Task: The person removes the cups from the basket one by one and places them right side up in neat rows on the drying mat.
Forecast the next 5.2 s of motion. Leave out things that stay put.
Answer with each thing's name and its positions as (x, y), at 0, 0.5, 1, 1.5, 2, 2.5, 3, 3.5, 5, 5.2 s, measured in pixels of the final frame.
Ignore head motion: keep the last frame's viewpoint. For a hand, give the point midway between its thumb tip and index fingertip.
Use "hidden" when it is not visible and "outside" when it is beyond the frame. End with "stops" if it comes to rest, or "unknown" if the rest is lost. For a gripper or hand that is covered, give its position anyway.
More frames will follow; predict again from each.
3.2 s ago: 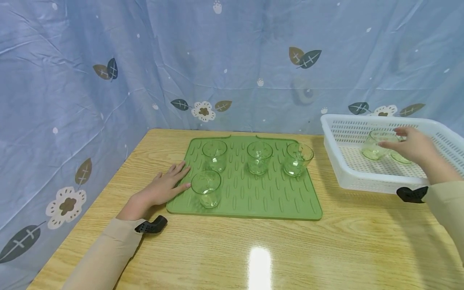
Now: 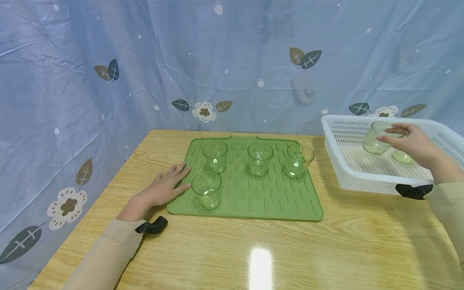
clear green glass cup: (379, 138) (385, 136) (389, 135) (387, 135) (382, 134) (372, 134) (351, 137) (329, 149) (279, 185) (275, 186)
right hand: (389, 128) (393, 125) (392, 122) (388, 124) (384, 123) (376, 124) (353, 129) (326, 143) (274, 183) (270, 184)

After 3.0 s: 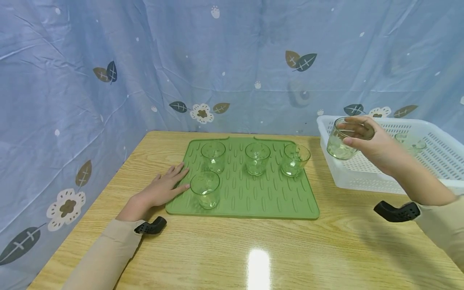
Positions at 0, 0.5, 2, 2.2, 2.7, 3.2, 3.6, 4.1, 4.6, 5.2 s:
clear green glass cup: (345, 138) (324, 149) (276, 185) (272, 186) (262, 191) (258, 191) stops
right hand: (347, 130) (322, 143) (271, 183) (268, 184) (258, 187) (254, 189) (253, 188) (253, 187) (256, 186) (266, 174)

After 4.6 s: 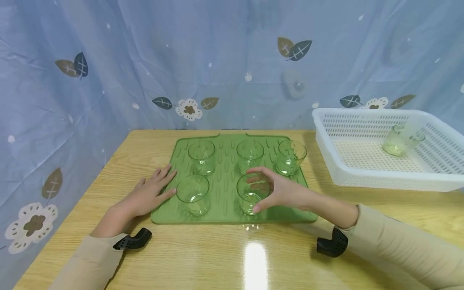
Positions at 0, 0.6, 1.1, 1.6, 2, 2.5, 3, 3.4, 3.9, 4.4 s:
right hand: (251, 191) (262, 178) (279, 174) (302, 165) (321, 157) (346, 147) (364, 143) (378, 136) (390, 130) (401, 128)

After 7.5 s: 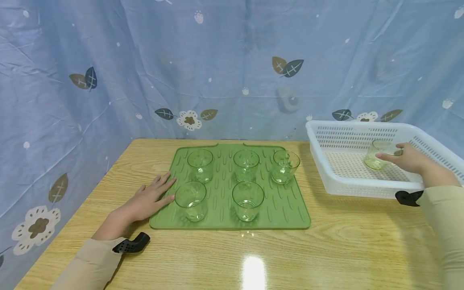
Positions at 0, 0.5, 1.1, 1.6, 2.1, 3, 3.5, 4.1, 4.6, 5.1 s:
clear green glass cup: hidden (384, 153) (387, 149) (386, 145) (390, 148) (378, 147) (363, 148) (347, 149) (328, 162) (311, 176)

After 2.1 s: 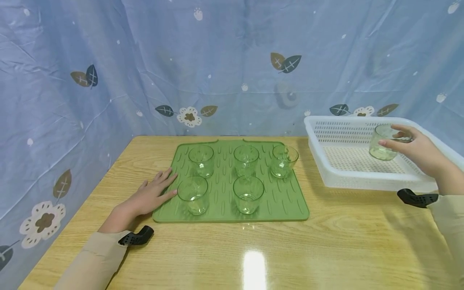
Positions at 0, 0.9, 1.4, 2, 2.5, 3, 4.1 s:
clear green glass cup: (386, 143) (374, 141) (360, 143) (344, 143) (325, 156) (309, 170) (291, 195)
right hand: (391, 131) (373, 134) (358, 136) (343, 138) (322, 152) (305, 168) (288, 193)

